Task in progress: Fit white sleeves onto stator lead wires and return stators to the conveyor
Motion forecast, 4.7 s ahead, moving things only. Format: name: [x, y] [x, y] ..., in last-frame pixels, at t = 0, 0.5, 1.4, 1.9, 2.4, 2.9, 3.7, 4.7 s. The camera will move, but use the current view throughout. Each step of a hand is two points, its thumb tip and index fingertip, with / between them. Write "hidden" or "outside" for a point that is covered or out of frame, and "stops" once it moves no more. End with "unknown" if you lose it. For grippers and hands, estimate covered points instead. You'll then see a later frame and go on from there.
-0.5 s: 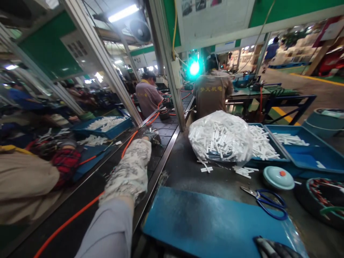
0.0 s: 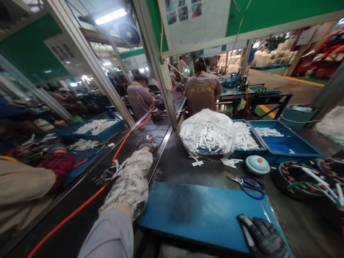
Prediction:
wound stator with orange cable: [147, 145] [150, 163] [189, 184] [188, 186] [187, 192] [189, 192] [190, 190] [182, 184]
white insulating sleeve: hidden hidden hidden hidden hidden [195, 164] [199, 163] [207, 185]
left hand: [154, 139]/[150, 139] [156, 162]/[153, 155] [191, 203]/[196, 176] [186, 183]/[188, 178] [183, 188]/[185, 193] [188, 188]/[184, 190] [182, 213]/[187, 190] [179, 204]/[183, 193]
right hand: [254, 229]/[244, 217] [252, 230]/[242, 219] [236, 208]/[231, 200] [194, 179]/[188, 175] [186, 189]/[188, 190] [188, 189]/[191, 188] [202, 172]/[199, 166] [210, 187]/[210, 184]

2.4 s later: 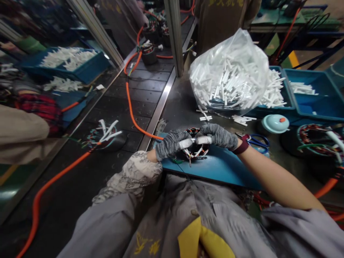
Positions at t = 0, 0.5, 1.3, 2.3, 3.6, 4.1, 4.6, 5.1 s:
wound stator with orange cable: [195, 144] [196, 143] [195, 141] [188, 136] [188, 136] [187, 135] [189, 137] [193, 145]
white insulating sleeve: hidden [207, 118] [206, 118] [217, 140] [207, 133] [207, 133] [208, 134] [215, 148]
white insulating sleeve: hidden hidden hidden hidden [225, 126] [208, 142] [201, 147] [209, 161]
left hand: [191, 140]/[192, 144] [195, 141]/[189, 141] [186, 158]/[191, 142] [184, 152]/[188, 144] [191, 150]/[195, 142] [193, 150]/[196, 141] [192, 151]/[193, 144] [193, 158]/[199, 153]
right hand: [196, 142]/[196, 142] [198, 141]/[198, 141] [208, 127]/[205, 121] [219, 141]/[218, 139] [221, 130]/[221, 123] [207, 146]/[202, 140] [201, 141]/[206, 159] [233, 162]/[228, 161]

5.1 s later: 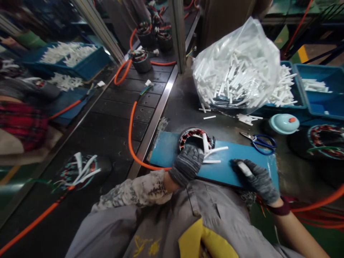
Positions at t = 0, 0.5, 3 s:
wound stator with orange cable: [195, 145] [189, 141] [83, 158]
white insulating sleeve: [218, 149] [208, 139] hidden
white insulating sleeve: [211, 162] [203, 152] hidden
left hand: [195, 159]/[201, 154] [190, 154]/[192, 146] unknown
right hand: [236, 164]/[231, 162] [239, 165]/[234, 162] [242, 169]/[233, 165]

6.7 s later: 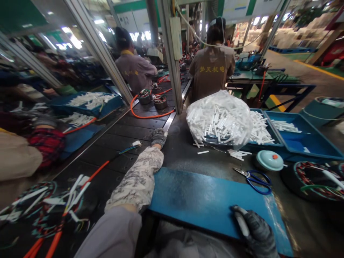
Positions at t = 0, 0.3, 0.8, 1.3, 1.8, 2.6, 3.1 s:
right hand: [243, 220]/[233, 214] [243, 219]/[233, 213] [243, 219]/[233, 214] [241, 219]/[234, 212] [245, 221]/[237, 213] [248, 215]/[239, 198] [248, 216]/[240, 198]

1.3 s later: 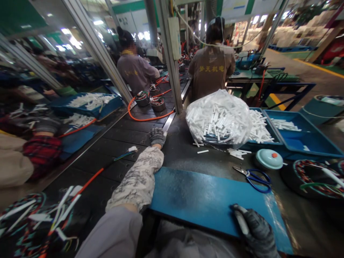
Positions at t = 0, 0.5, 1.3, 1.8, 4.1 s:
left hand: [165, 133]/[162, 129] [165, 133]/[162, 129] [160, 114]/[156, 105] [165, 110]/[158, 108] [152, 150]/[146, 136]
right hand: [241, 218]/[234, 211] [245, 220]/[237, 212] [248, 213]/[240, 197] [248, 215]/[240, 196] [227, 194]/[226, 177]

